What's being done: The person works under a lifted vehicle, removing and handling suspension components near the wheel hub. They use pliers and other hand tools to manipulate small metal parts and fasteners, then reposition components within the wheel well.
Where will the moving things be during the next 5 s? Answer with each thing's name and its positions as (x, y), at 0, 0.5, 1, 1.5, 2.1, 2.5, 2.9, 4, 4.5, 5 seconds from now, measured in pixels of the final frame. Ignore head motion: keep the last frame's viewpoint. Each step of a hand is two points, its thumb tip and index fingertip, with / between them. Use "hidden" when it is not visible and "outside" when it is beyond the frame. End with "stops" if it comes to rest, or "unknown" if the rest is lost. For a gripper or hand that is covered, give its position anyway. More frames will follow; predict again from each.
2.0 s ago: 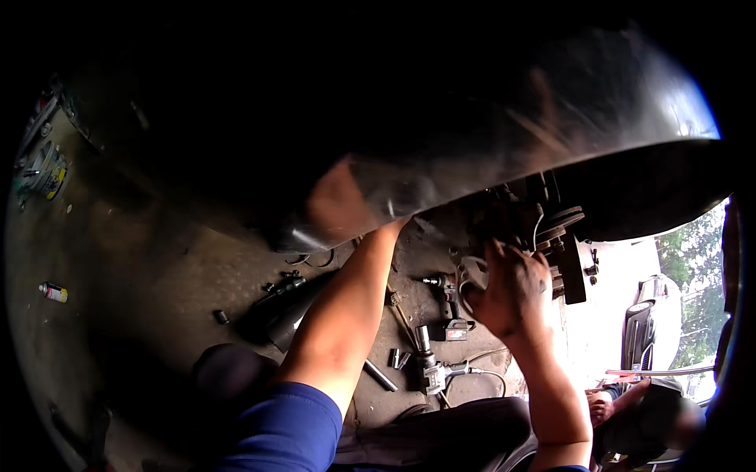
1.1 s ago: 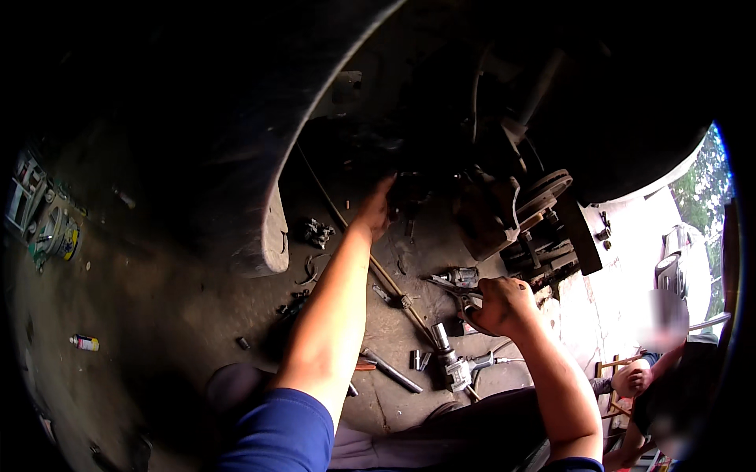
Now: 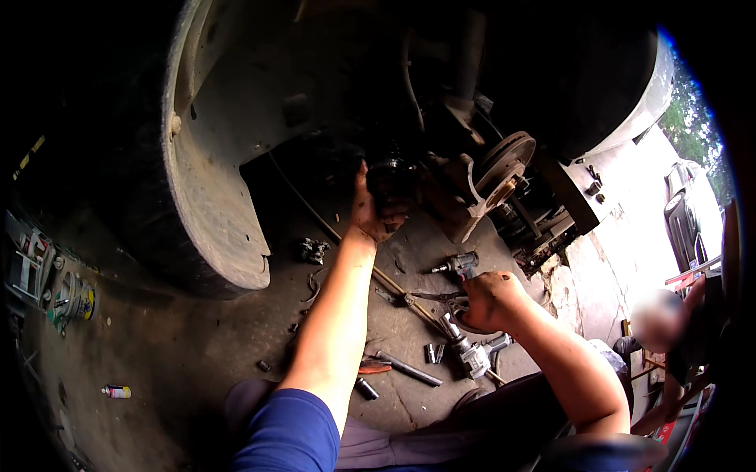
metal shears: (446, 300) (437, 302) (447, 299) (445, 249) (452, 119) (446, 124) (451, 119) (447, 110) (493, 113) hidden
CV axle with black rubber boot: (390, 179) (404, 182) (409, 174) (406, 159) (421, 153) (422, 154) (419, 153) (433, 148) (444, 150) hidden
left hand: (360, 160)/(400, 176) (380, 162)/(395, 180) (369, 160)/(412, 172) (359, 144)/(404, 160) (366, 128)/(408, 136) (375, 139)/(407, 147) (374, 141)/(410, 147) (396, 143)/(425, 150) (416, 148)/(432, 152) (387, 135)/(414, 141)
right hand: (468, 314)/(478, 301) (457, 318)/(467, 299) (466, 315)/(474, 295) (466, 276)/(473, 245) (484, 132)/(464, 88) (464, 129)/(441, 93) (471, 126)/(451, 97) (471, 120)/(443, 84) (472, 89)/(461, 78) (414, 82)/(404, 66)

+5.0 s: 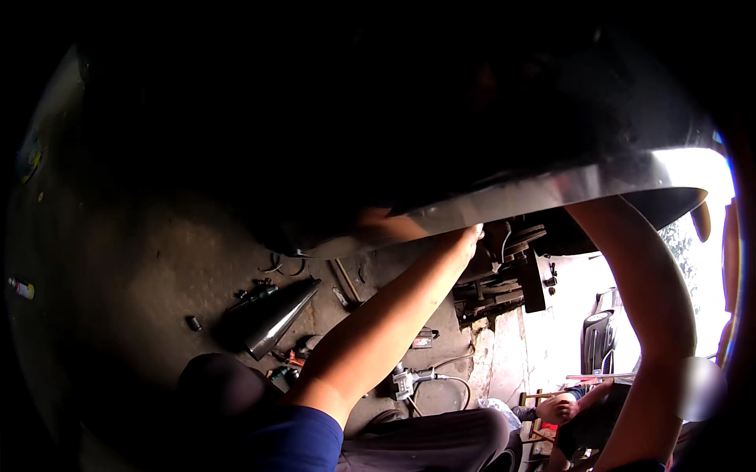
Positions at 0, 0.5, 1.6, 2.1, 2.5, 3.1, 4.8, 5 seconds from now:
left hand: (460, 181)/(474, 198) (477, 196)/(490, 216) (482, 193)/(494, 216) (487, 196)/(499, 221) (492, 196)/(502, 221) (496, 192)/(506, 220) (473, 173)/(503, 193) (476, 176)/(505, 194)
right hand: (507, 159)/(505, 141) (518, 180)/(518, 163) (516, 190)/(518, 172) (518, 197)/(520, 179) (519, 202)/(521, 183) (522, 207)/(525, 189) (526, 222)/(540, 201) (519, 214)/(531, 191)

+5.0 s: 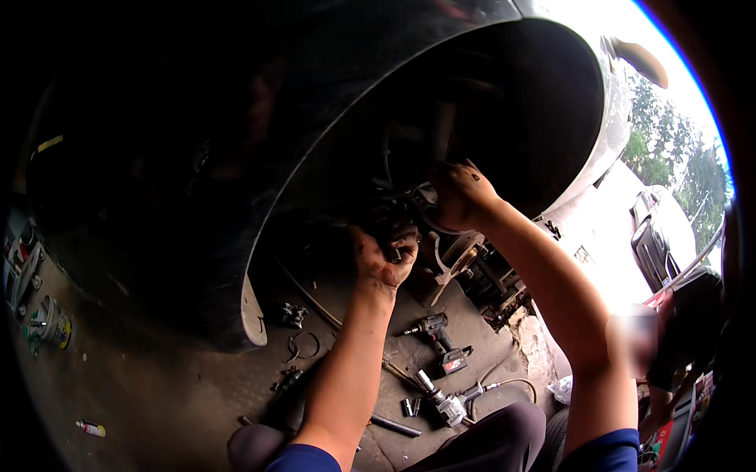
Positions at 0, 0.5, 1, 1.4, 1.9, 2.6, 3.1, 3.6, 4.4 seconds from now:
metal shears: (413, 194) (408, 189) (402, 182) (426, 193) hidden hidden hidden hidden (473, 205)
CV axle with black rubber boot: (385, 218) (388, 215) (385, 213) (391, 223) (399, 229) hidden hidden hidden (389, 204)
left hand: (363, 203)/(398, 200) (355, 210)/(400, 213) (351, 214)/(398, 213) (353, 217)/(397, 215) (378, 210)/(393, 216) (378, 203)/(400, 217) (389, 200)/(401, 213) (392, 200)/(404, 214) (362, 194)/(399, 202)
right hand: (427, 206)/(430, 176) (427, 196)/(414, 170) (411, 178)/(398, 158) (406, 142)/(392, 145) (415, 173)/(393, 150) (398, 153)/(387, 142) (359, 128)/(353, 134) (359, 133)/(355, 140) (467, 220)/(480, 217)

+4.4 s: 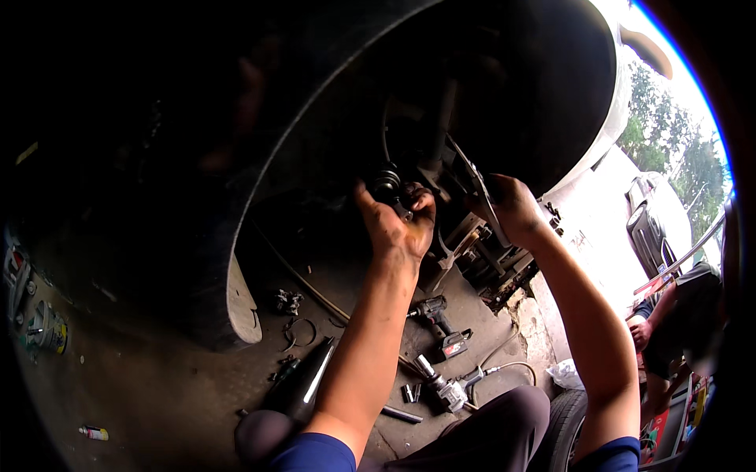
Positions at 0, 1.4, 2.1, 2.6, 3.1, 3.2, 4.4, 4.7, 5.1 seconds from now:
metal shears: (478, 186) (423, 162) (430, 161) (431, 156) (412, 151) (409, 153) (431, 172) (432, 167) (431, 165)
left hand: (360, 176)/(400, 183) (399, 199)/(398, 203) (401, 200)/(405, 197) (410, 201)/(412, 200) (414, 198)/(412, 200) (405, 190)/(404, 198) (385, 184)/(396, 214) (393, 185)/(400, 206) (393, 184)/(404, 207)
right hand: (472, 202)/(486, 200) (434, 172)/(426, 137) (451, 172)/(439, 147) (431, 142)/(426, 139) (426, 143)/(410, 141) (409, 144)/(395, 141) (453, 184)/(455, 168) (458, 177)/(460, 165) (458, 176)/(459, 164)

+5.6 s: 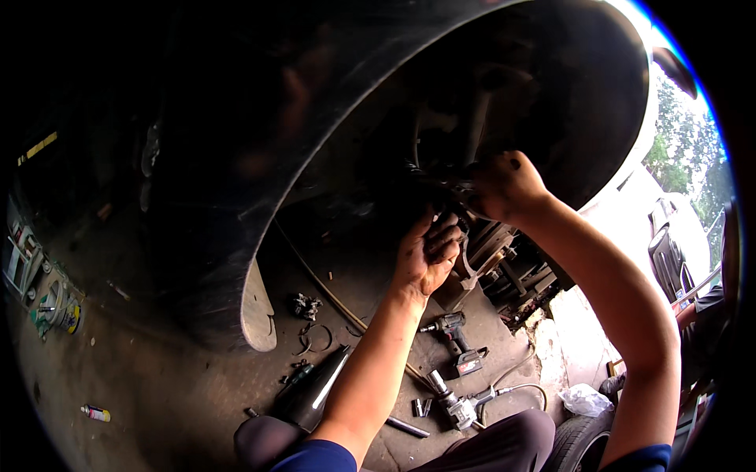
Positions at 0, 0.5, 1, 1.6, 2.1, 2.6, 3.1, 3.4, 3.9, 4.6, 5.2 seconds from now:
metal shears: (456, 189) (485, 176) (480, 184) (447, 176) (457, 173) (456, 161) (560, 273) (540, 331) (445, 408) (384, 446) (384, 446)
CV axle with black rubber boot: (429, 201) (416, 204) (410, 196) (412, 197) (417, 204) (422, 200) (410, 206) (401, 204) (404, 201) (414, 206) (380, 236)
left hand: (429, 203)/(435, 218) (392, 184)/(424, 201) (381, 184)/(419, 218) (378, 200)/(423, 217) (383, 198)/(431, 207) (390, 197)/(443, 201) (376, 201)/(428, 208) (375, 201)/(425, 221) (412, 211)/(421, 232) (431, 229)/(424, 244) (383, 270)/(383, 275)
right hand: (479, 194)/(479, 181) (487, 194)/(507, 189) (483, 199)/(496, 189) (462, 188)/(461, 162) (474, 185)/(471, 163) (475, 168)/(465, 143) (546, 284)/(560, 281) (523, 338)/(534, 342) (459, 417)/(450, 402) (447, 270)/(491, 253) (442, 276)/(475, 260)

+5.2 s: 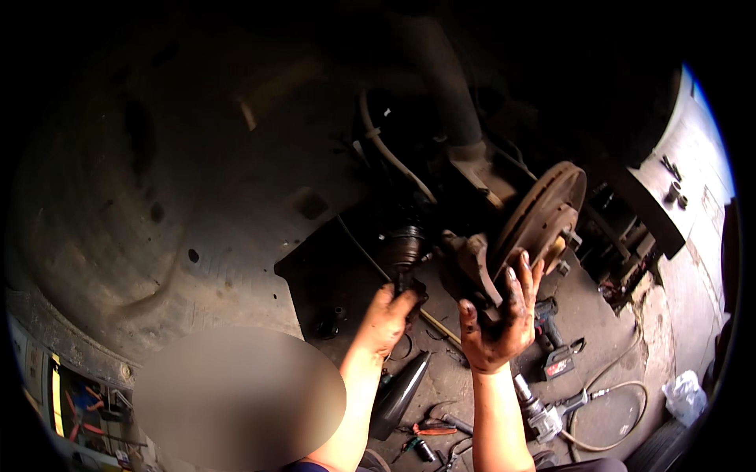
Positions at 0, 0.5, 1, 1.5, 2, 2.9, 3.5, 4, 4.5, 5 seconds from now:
CV axle with black rubber boot: (405, 247) (415, 248) (422, 246) (426, 258) (428, 258) (429, 256) (430, 259) stops
steering knuckle with brake rotor: (517, 242) (509, 243) (512, 246) (508, 246) (508, 245) (509, 250) (503, 256) stops
left hand: (416, 286)/(418, 290) (439, 287)/(441, 286) (447, 276)/(454, 278) (415, 279)/(435, 287) (405, 215)/(410, 213) (403, 221)/(412, 217) (396, 225)/(413, 223) (398, 227)/(416, 227) (404, 231)/(418, 226) (411, 234)/(422, 231)
right hand: (464, 299)/(511, 267) (463, 293)/(513, 264) (471, 290)/(514, 261) (472, 293)/(513, 262) (462, 295)/(512, 265) (489, 314)/(529, 285) (478, 321)/(473, 312) (437, 287)/(437, 287) (436, 291)/(441, 283) (438, 286)/(438, 288)

